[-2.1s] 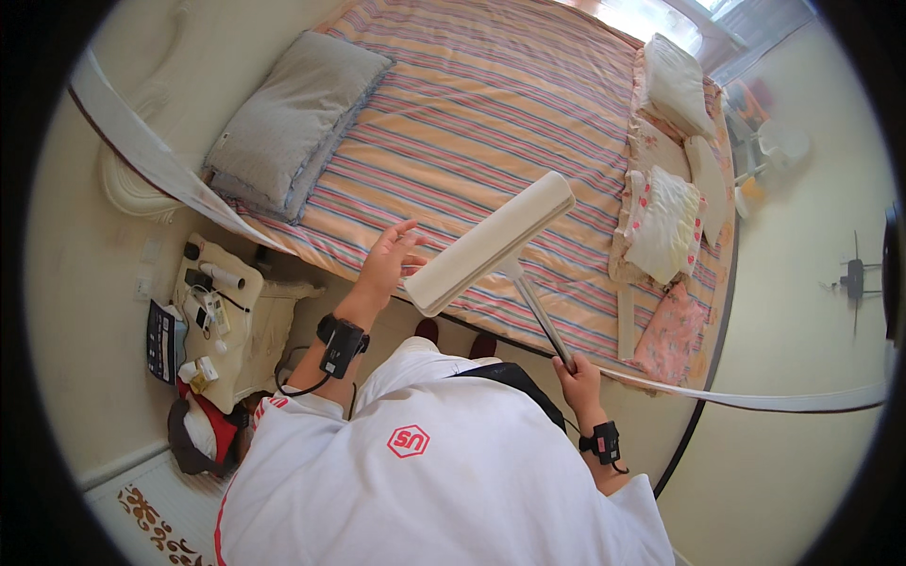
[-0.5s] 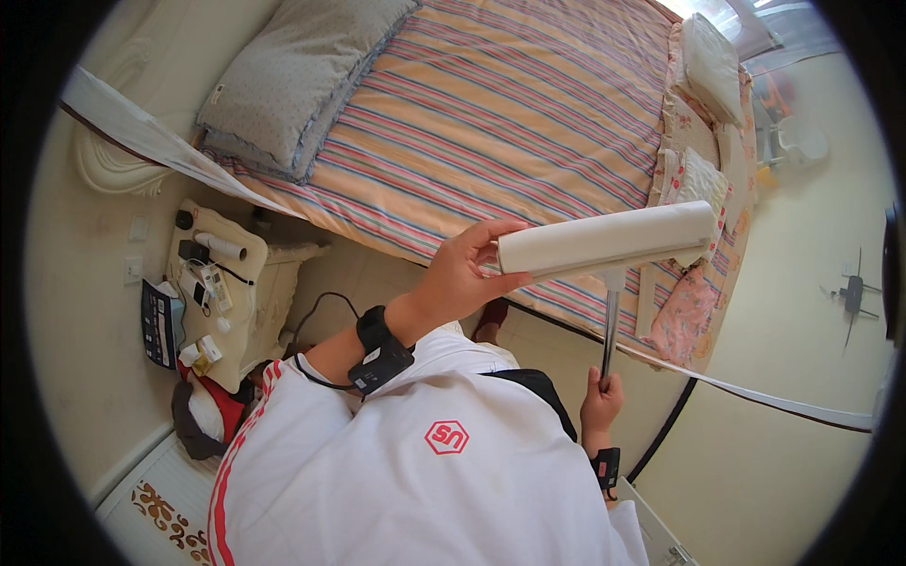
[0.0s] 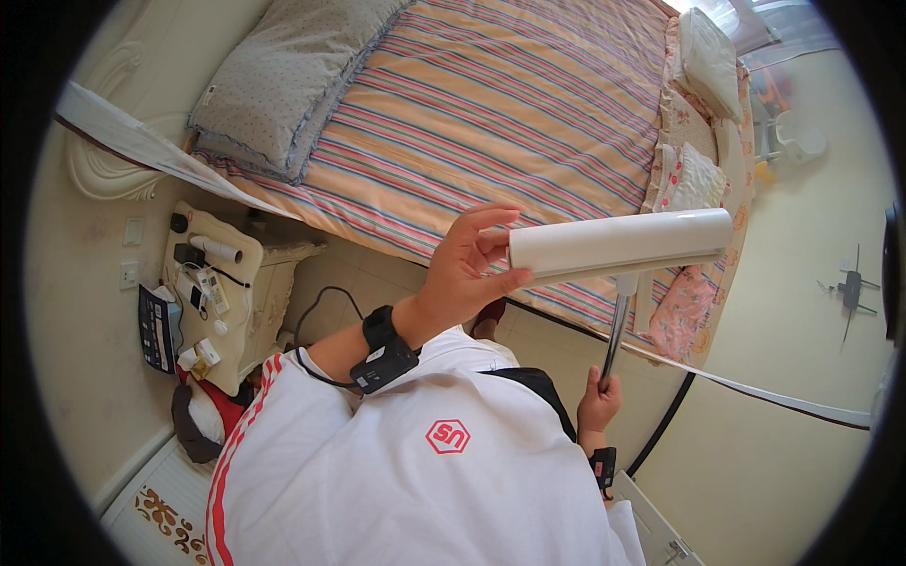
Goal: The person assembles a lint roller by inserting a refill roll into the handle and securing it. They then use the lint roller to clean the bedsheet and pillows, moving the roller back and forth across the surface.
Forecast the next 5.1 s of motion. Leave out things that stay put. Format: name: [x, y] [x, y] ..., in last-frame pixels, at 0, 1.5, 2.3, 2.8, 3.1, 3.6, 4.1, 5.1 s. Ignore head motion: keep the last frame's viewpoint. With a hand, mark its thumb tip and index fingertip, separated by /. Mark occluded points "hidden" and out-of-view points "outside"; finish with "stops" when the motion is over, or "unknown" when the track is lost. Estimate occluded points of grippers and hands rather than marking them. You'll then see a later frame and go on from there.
long-handled white lint roller: [621, 246] [611, 233] [638, 242] [647, 249] [650, 252] [645, 244] [638, 233] [635, 228]
left hand: [526, 281]/[518, 216] [509, 263]/[492, 232] [554, 282]/[545, 255] [571, 299]/[565, 283] [580, 301]/[570, 280] [572, 300]/[563, 285] [564, 294]/[549, 275] [565, 292]/[555, 275]
right hand: [594, 368]/[601, 393] [594, 359]/[600, 382] [624, 356]/[630, 376] [637, 354]/[644, 372] [640, 354]/[648, 371] [640, 344]/[650, 361] [639, 336]/[649, 352] [639, 329]/[649, 343]

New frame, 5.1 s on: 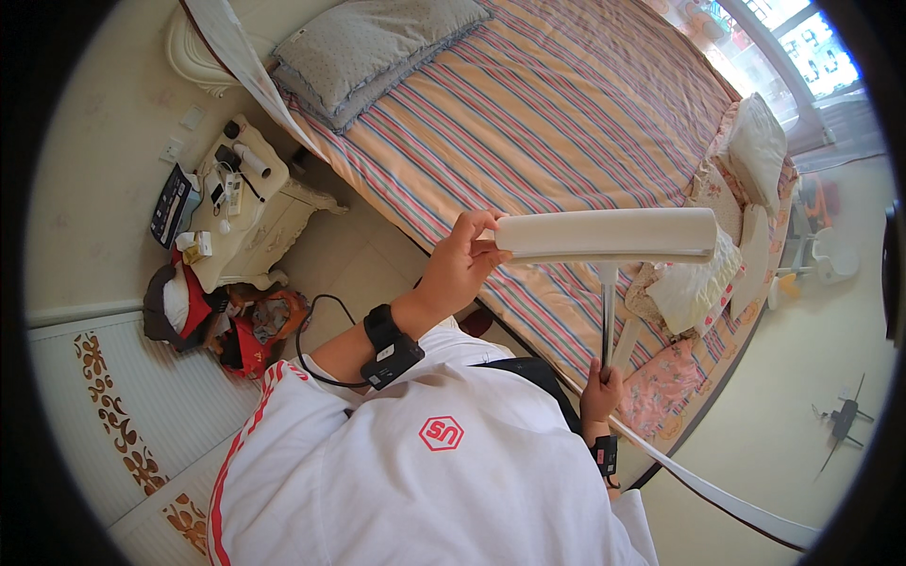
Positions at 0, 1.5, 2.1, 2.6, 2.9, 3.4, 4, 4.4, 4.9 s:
long-handled white lint roller: [606, 235] [562, 258] [593, 312] [575, 306] [574, 311] [530, 333] [515, 349] [569, 317] [538, 353]
left hand: [505, 256]/[497, 231] [563, 283]/[574, 223] [592, 341]/[638, 290] [551, 334]/[584, 270] [551, 339]/[581, 285] [582, 295]/[588, 280] [588, 303]/[591, 297] [578, 316]/[588, 308] [577, 316]/[576, 317]
right hand: [595, 360]/[601, 381] [577, 367]/[583, 364] [592, 370]/[648, 303] [595, 366]/[643, 317] [584, 377]/[643, 327] [600, 335]/[623, 279] [582, 340]/[606, 282] [576, 351]/[600, 294] [562, 357]/[588, 301]

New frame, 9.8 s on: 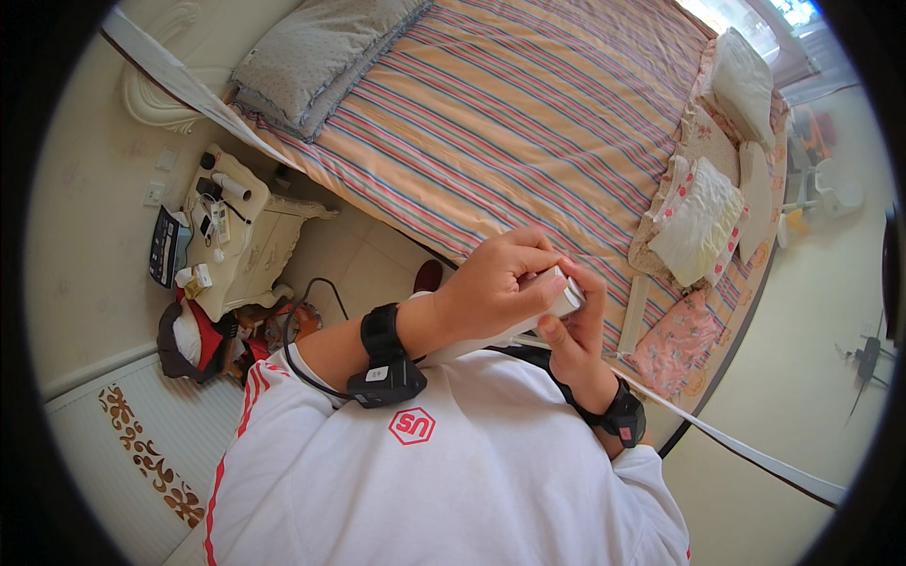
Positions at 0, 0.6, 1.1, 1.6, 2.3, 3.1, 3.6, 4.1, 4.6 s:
long-handled white lint roller: [515, 330] [504, 321] [512, 313] [479, 266] [507, 226] [558, 205] [559, 199] [582, 191] [639, 195]
white lint roller paper sheet: hidden hidden hidden hidden [477, 144] [470, 162] [440, 194] [469, 202] [384, 188]
left hand: [548, 283]/[554, 287] [553, 272]/[551, 257] [549, 247]/[538, 246] [520, 164]/[516, 173] [404, 95]/[412, 106] [407, 119]/[420, 129] [393, 112]/[379, 127] [408, 179]/[392, 185] [284, 124]/[285, 136]
right hand: [547, 323]/[564, 262] [544, 312]/[564, 253] [540, 314]/[572, 246] [513, 312]/[529, 309] [533, 280]/[559, 290] [570, 273]/[590, 288] [581, 273]/[598, 287] [598, 265]/[616, 277] [629, 263]/[636, 278]

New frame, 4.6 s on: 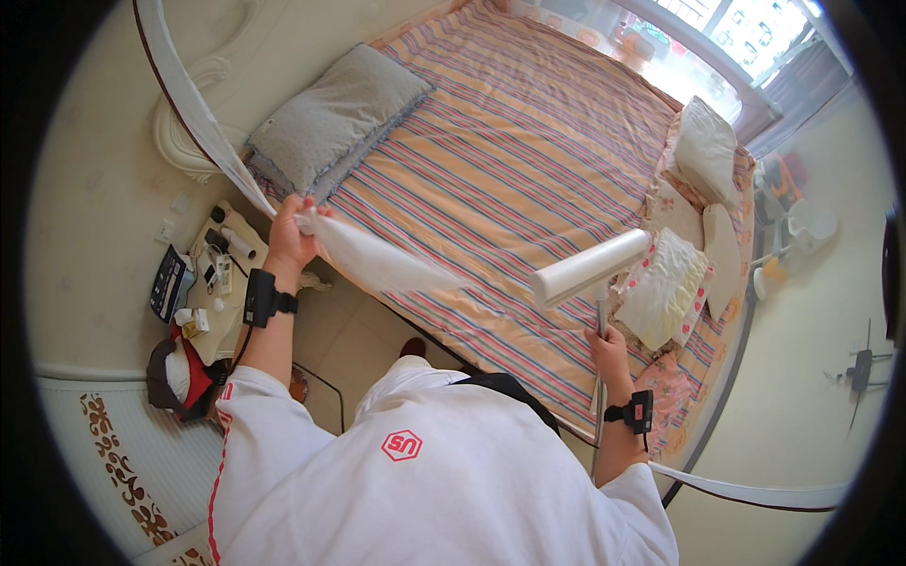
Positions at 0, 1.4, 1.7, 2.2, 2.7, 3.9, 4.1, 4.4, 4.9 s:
long-handled white lint roller: [592, 267] [440, 250] [423, 292] [387, 206] [453, 227] [465, 152] [469, 222] [465, 208] [456, 74]
white lint roller paper sheet: [375, 262] [377, 340] [359, 328] [320, 263] [329, 292] [311, 291] [319, 290] [313, 289] [316, 208]
left hand: [300, 198]/[300, 208] [368, 326]/[365, 322] [356, 313]/[350, 309] [322, 243]/[324, 237] [336, 295]/[337, 296] [313, 295]/[314, 298] [321, 295]/[321, 300] [315, 294]/[314, 298] [321, 207]/[319, 206]
right hand: [586, 327]/[593, 340] [482, 304]/[485, 283] [502, 360]/[502, 351] [473, 348]/[478, 344] [471, 446]/[477, 443] [488, 322]/[499, 310] [498, 427]/[513, 407] [499, 406]/[511, 384] [501, 169]/[505, 162]

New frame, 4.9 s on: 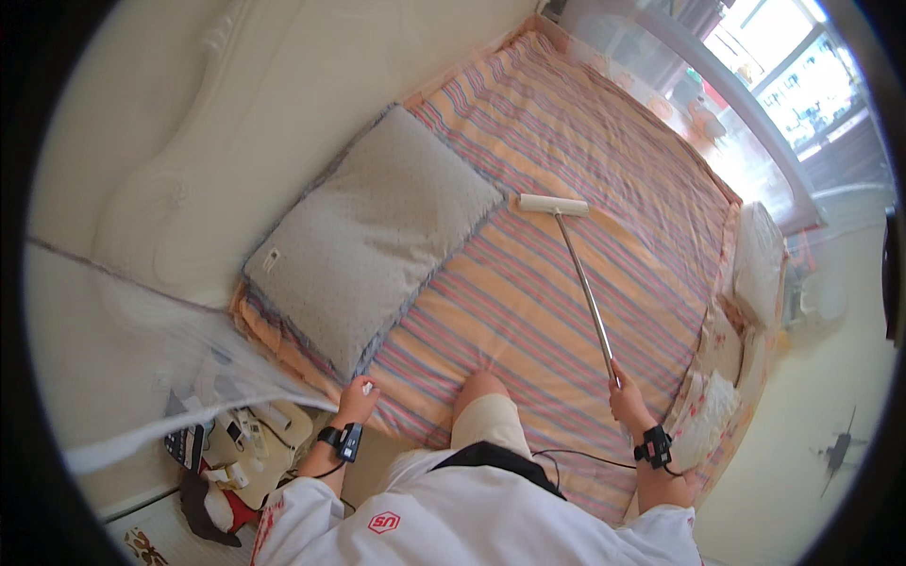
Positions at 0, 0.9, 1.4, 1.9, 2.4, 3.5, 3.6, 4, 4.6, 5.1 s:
long-handled white lint roller: [553, 207] [537, 88] [561, 220] [544, 69] [547, 56] [517, 53] [518, 45] [524, 36] [529, 155] [487, 104]
left hand: [376, 390]/[371, 383] [389, 262]/[356, 246] [389, 255]/[363, 244] [384, 260]/[371, 254] [375, 264]/[364, 258] [384, 260]/[373, 257] [383, 263]/[373, 259] [382, 261]/[374, 252] [386, 257]/[375, 255] [386, 251]/[380, 254]
right hand: [611, 382]/[611, 363] [596, 207]/[596, 195] [604, 419]/[607, 404] [581, 162]/[582, 157] [565, 133]/[567, 128] [556, 142]/[558, 138] [550, 127]/[553, 123] [541, 100]/[542, 97] [626, 333]/[622, 326] [629, 206]/[626, 199]

